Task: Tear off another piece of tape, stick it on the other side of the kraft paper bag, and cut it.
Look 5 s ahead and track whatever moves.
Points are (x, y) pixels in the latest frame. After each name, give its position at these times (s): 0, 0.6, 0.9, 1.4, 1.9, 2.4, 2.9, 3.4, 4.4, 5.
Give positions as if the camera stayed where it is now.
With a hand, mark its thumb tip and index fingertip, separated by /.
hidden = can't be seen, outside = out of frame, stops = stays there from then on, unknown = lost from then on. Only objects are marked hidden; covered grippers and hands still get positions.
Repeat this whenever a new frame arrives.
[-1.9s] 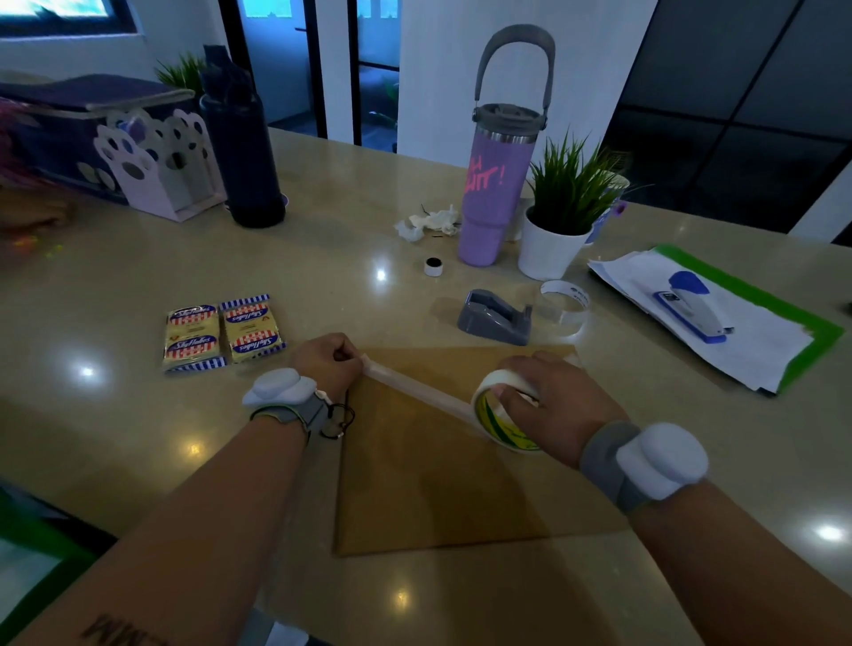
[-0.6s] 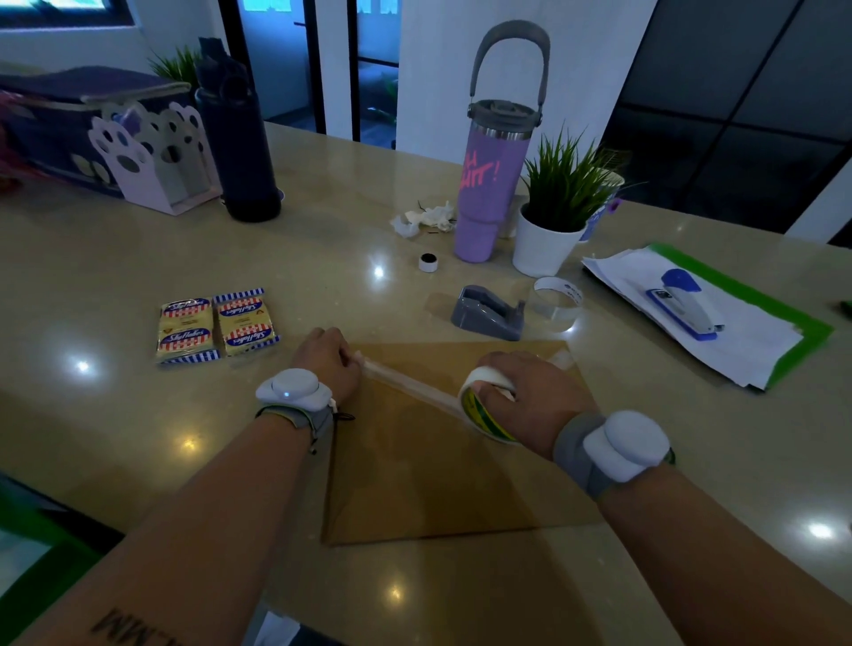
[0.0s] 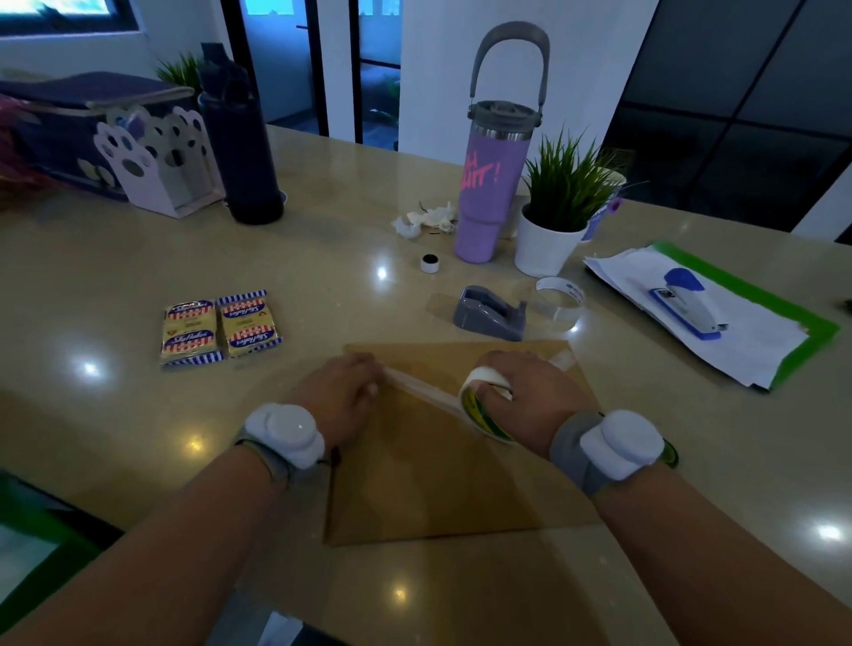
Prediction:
white tape roll with yellow-green core: (489, 405) (490, 402) (491, 403) (492, 404) (525, 417) (523, 410) (522, 411) (533, 414) (481, 422) (461, 409)
left hand: (375, 378)/(380, 360) (444, 428)/(427, 370) (426, 408)/(423, 364) (464, 450)/(466, 400) (464, 451)/(468, 396) (479, 457)/(490, 409) (480, 458)/(494, 412) (478, 455)/(493, 411) (451, 405)/(458, 375) (441, 378)/(441, 382)
right hand: (472, 376)/(470, 367) (472, 373)/(473, 363) (474, 372)/(476, 363) (475, 376)/(476, 364) (500, 392)/(501, 375) (512, 393)/(526, 388) (503, 389)/(518, 384) (532, 409)/(549, 420) (479, 418)/(486, 423) (539, 442)/(576, 456)

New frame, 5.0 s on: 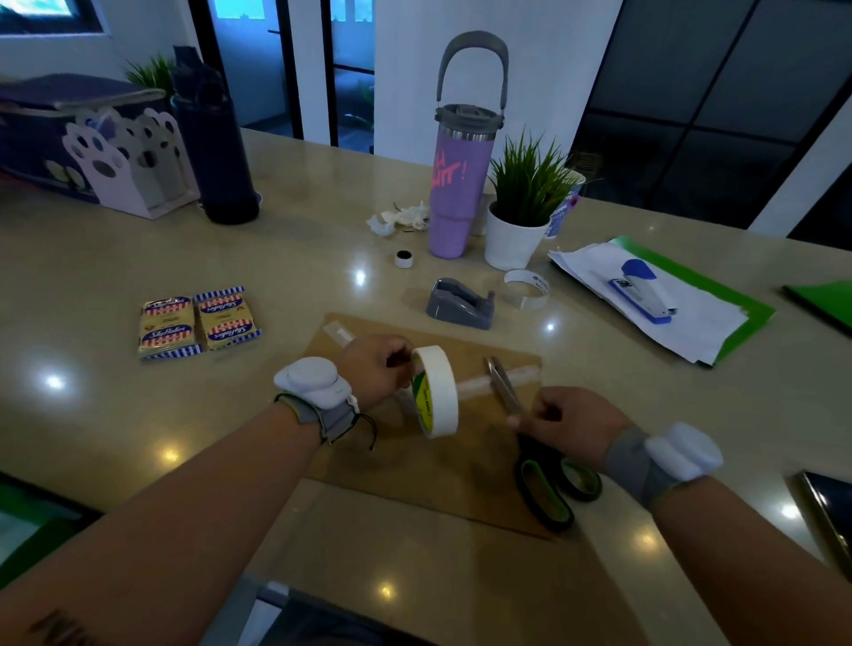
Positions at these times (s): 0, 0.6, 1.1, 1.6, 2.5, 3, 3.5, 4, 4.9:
white tape roll with yellow-green core: (433, 390) (428, 389) (412, 384) (397, 380) (411, 381) (404, 369) (407, 329) (442, 346) (535, 330)
black and green scissors: (532, 450) (536, 431) (542, 422) (539, 417) (490, 404) (484, 407) (523, 392) stops
brown kraft paper bag: (429, 421) (420, 426) (420, 424) (412, 427) (415, 431) (403, 415) (393, 414) (393, 414) (392, 425)
right hand: (504, 415)/(538, 426) (536, 448)/(567, 436) (562, 435)/(589, 429) (565, 443)/(582, 411) (515, 423)/(523, 385) (511, 424)/(526, 401) (542, 406)/(554, 391) (470, 345)/(471, 328) (533, 353)/(529, 331)

